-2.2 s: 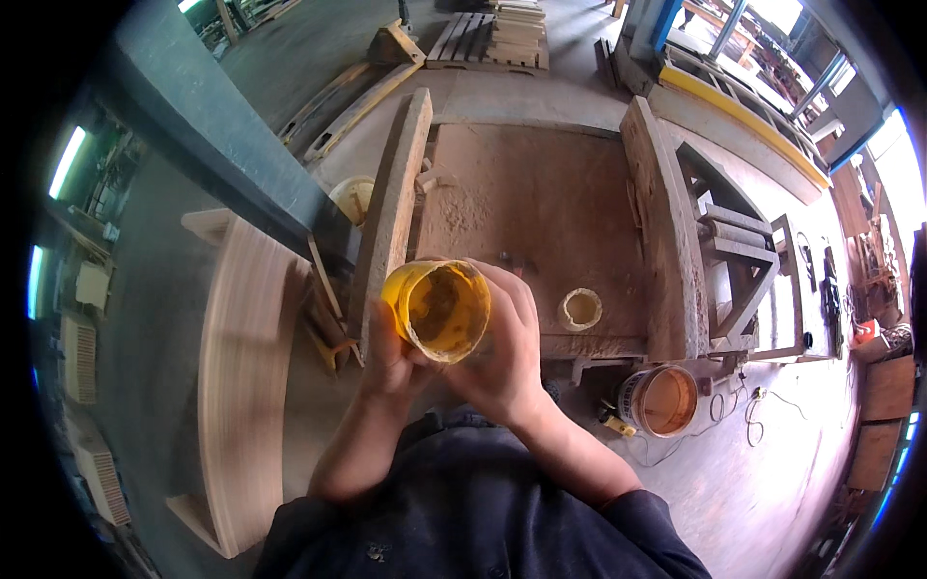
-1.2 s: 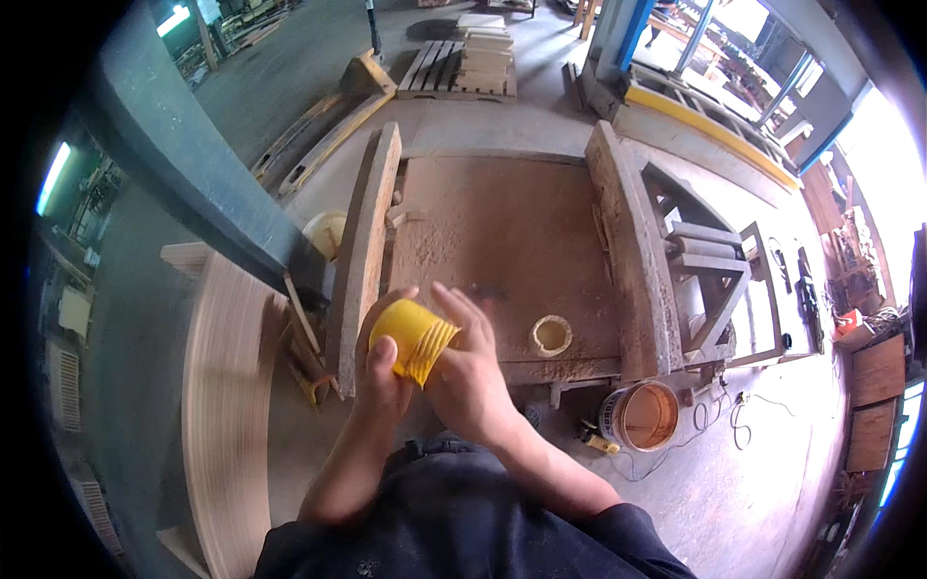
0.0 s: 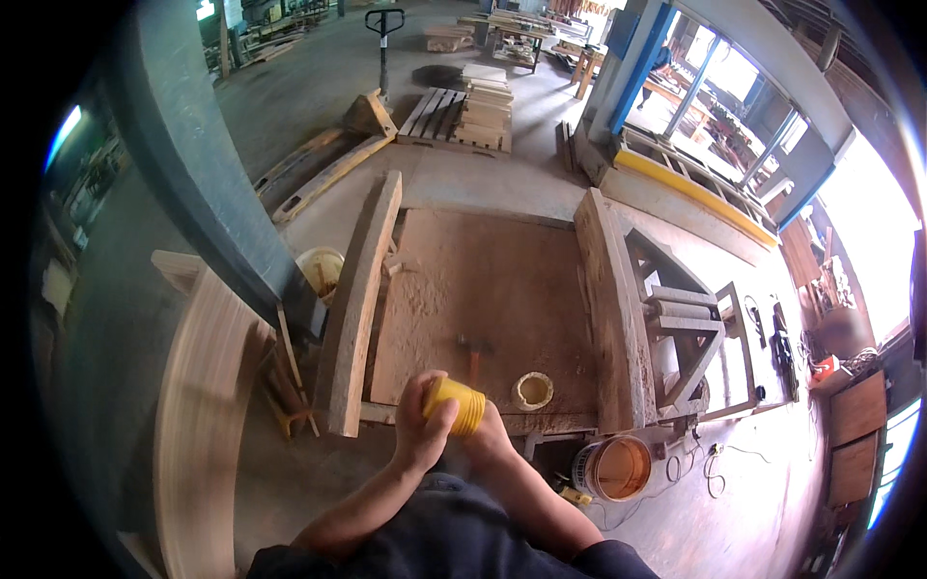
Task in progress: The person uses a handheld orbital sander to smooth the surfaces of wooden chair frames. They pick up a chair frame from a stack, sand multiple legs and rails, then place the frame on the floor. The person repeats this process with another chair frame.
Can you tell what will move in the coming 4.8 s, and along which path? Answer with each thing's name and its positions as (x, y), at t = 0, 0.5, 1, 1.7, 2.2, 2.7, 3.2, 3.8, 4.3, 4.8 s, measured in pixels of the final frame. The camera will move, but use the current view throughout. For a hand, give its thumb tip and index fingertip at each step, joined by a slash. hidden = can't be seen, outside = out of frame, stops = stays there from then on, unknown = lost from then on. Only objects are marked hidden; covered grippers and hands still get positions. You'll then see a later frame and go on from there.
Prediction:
yellow plastic cup: (455, 405) (460, 409) (456, 416) (381, 421) (395, 497) outside outside stops
left hand: (452, 400)/(441, 377) (460, 407)/(449, 387) (453, 406)/(439, 391) (355, 411)/(387, 410) (413, 496)/(391, 469) outside outside outside (649, 527)/(637, 516) (656, 544)/(649, 540)
right hand: (442, 407)/(438, 393) (436, 422)/(439, 397) (445, 425)/(450, 396) (425, 455)/(432, 420) (445, 461)/(435, 445) (457, 503)/(449, 498) (497, 555)/(485, 548) (517, 569)/(513, 559) outside outside/(619, 578)

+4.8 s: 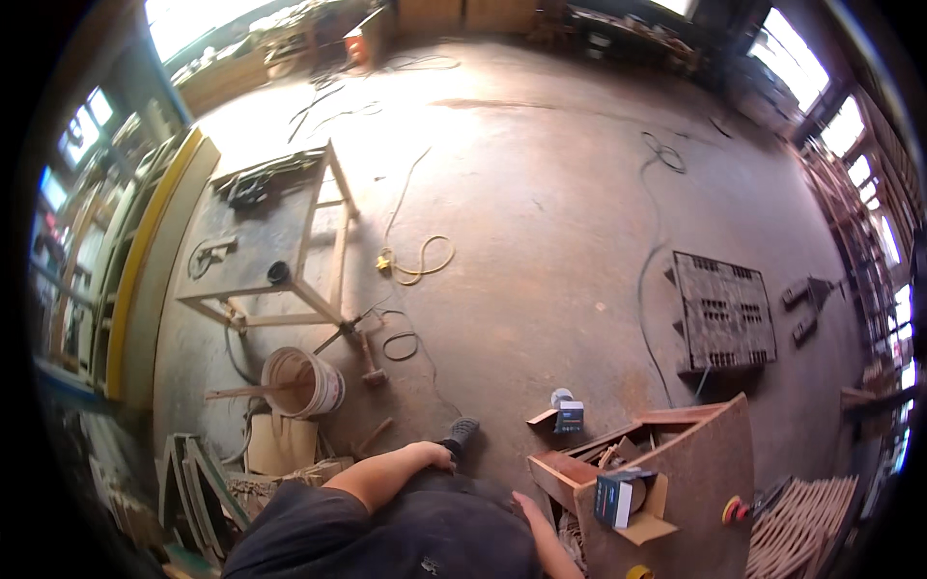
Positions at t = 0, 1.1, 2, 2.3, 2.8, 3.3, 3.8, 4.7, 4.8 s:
left hand: (451, 471)/(450, 464) (580, 284)/(580, 293) (684, 263)/(682, 272) (721, 283)/(718, 292) (774, 336)/(772, 346) (773, 384)/(769, 390) (785, 409)/(783, 414) (829, 516)/(824, 520) (829, 518)/(823, 522)
right hand: (511, 490)/(503, 496) (580, 376)/(573, 383) (686, 345)/(679, 349) (722, 367)/(716, 370) (742, 402)/(736, 403) (748, 426)/(741, 429) (760, 458)/(754, 458) (822, 528)/(816, 532) (821, 530)/(814, 535)

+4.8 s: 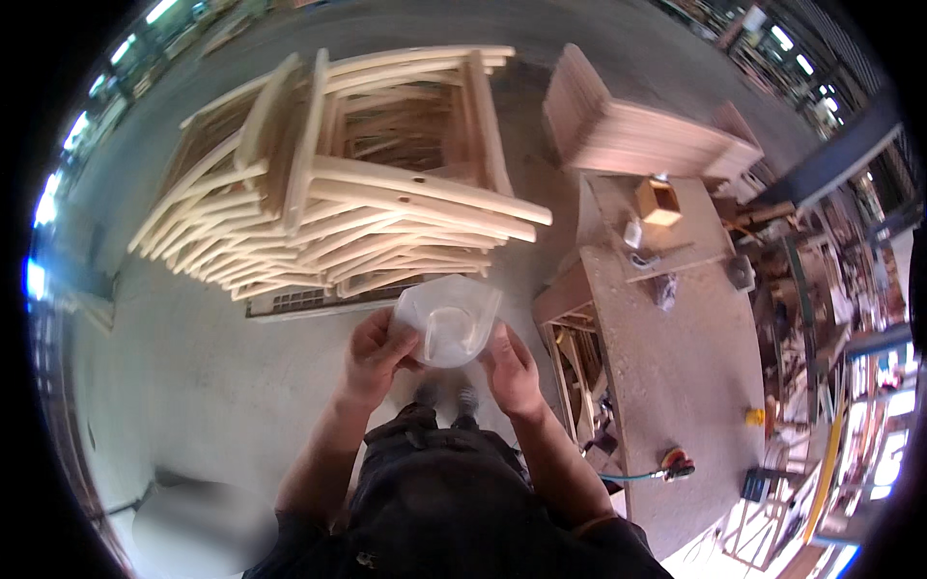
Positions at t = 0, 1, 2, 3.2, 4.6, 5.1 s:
wooden chair side frame: (403, 127) (403, 127) (403, 127) (403, 127) (575, 123) (701, 238)
left hand: (411, 332)/(417, 318) (431, 307)/(433, 303) (162, 333)/(265, 352) (286, 184)/(285, 176) (352, 238)/(359, 211) (579, 267)/(588, 231)
right hand: (493, 329)/(476, 305) (473, 312)/(478, 310) (714, 566)/(696, 532) (655, 378)/(655, 376) (597, 263)/(581, 252) (654, 368)/(629, 362)

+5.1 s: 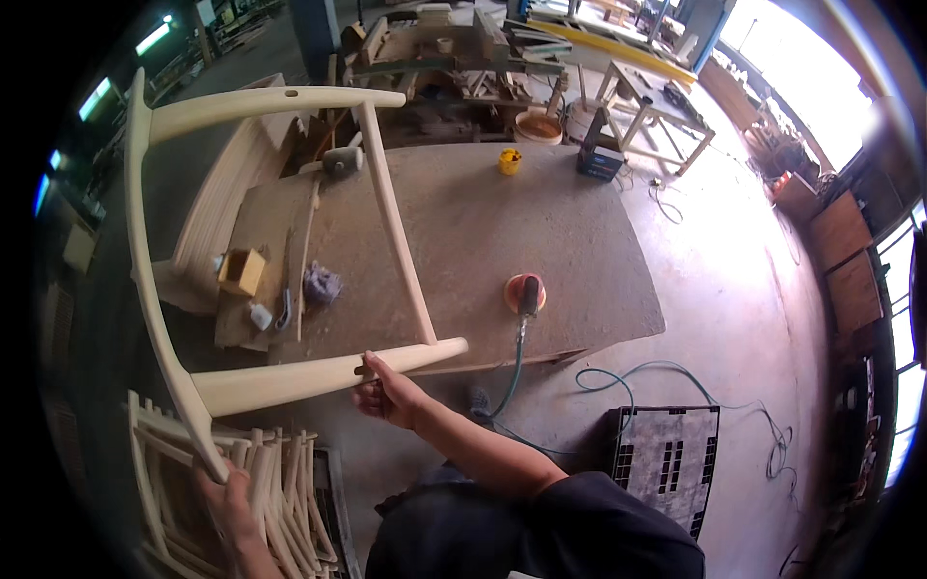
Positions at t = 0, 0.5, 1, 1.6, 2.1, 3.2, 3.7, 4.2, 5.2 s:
red and yellow orbital sander: (526, 294) (525, 287) (523, 289) (510, 288) (525, 296) (466, 366) (498, 383) (508, 376) (463, 185)
wooden chair side frame: (268, 239) (347, 175) (359, 168) (352, 222) (416, 239) (452, 264) (456, 269) (442, 246) (516, 112)
left hand: (234, 472)/(211, 445) (249, 221)/(235, 195) (265, 196)/(250, 167) (234, 298)/(231, 288) (374, 365)/(362, 344) (443, 392)/(414, 384) (383, 285)/(374, 293) (359, 239)/(352, 241) (515, 12)/outside
right hand: (368, 352)/(359, 381) (512, 292)/(532, 267) (527, 294)/(537, 276) (540, 265)/(508, 252) (526, 296)/(530, 267) (466, 363)/(472, 334) (496, 377)/(506, 346) (510, 373)/(521, 340) (466, 203)/(503, 157)

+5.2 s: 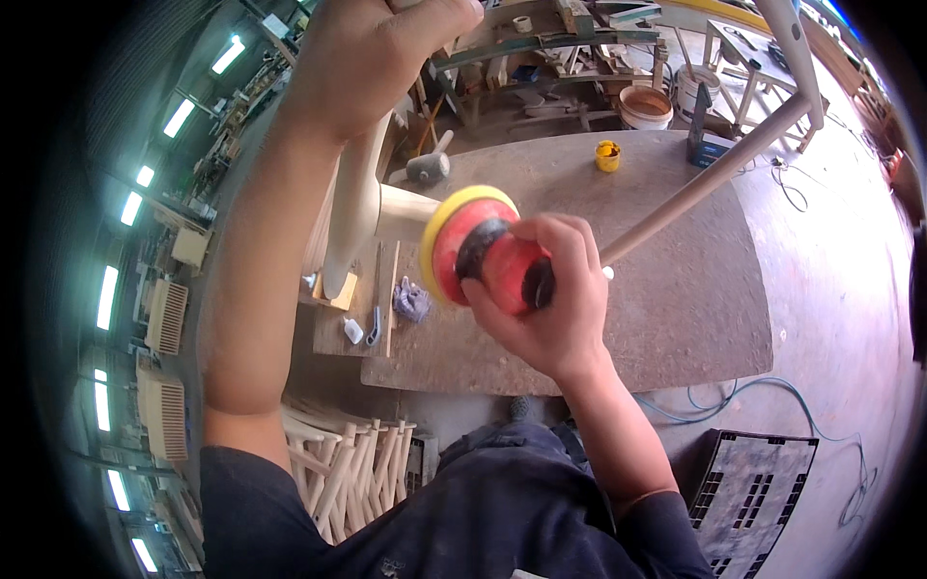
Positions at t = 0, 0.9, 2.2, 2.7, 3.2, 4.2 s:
red and yellow orbital sander: (487, 256) (474, 164) (464, 160) (472, 161) (441, 172) (431, 172)
wooden chair side frame: (572, 123) (595, 76) (596, 65) (634, 33) (579, 79) (573, 90)
left hand: (467, 7)/outside outside outside (523, 6)/outside (506, 40)/outside outside
right hand: (486, 284)/(524, 225) (476, 197)/(490, 148) (462, 195)/(479, 143) (460, 143)/(462, 116) (416, 153)/(423, 147) (432, 186)/(453, 145)

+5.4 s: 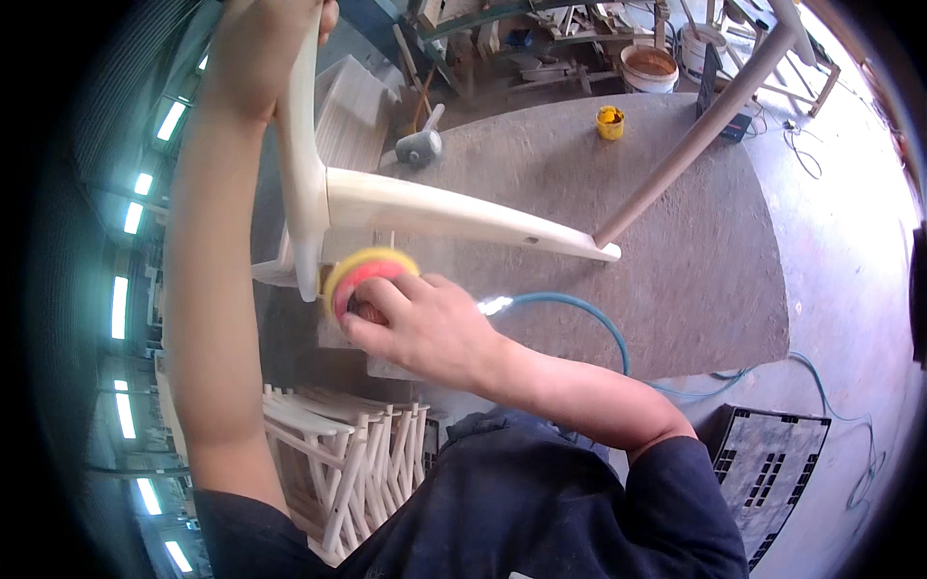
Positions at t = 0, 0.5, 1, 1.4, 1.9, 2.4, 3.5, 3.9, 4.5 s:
red and yellow orbital sander: (371, 289) (411, 274) (379, 212) (397, 176) (423, 367) (646, 317) (694, 86) (685, 68) (684, 55)
wooden chair side frame: (500, 123) (510, 120) (558, 76) (576, 96) (487, 145) (529, 155) (523, 148) (505, 163) (510, 153)
left hand: outside outside (316, 50)/outside (367, 63)/outside outside (456, 23)/(456, 25) outside outside/(662, 8) outside
right hand: (382, 334)/(356, 316) (413, 314)/(413, 271) (391, 222)/(399, 178) (364, 168)/(375, 147) (440, 395)/(421, 366) (633, 333)/(674, 297) (704, 85)/(730, 69) (678, 73)/(723, 61) (662, 73)/(700, 59)

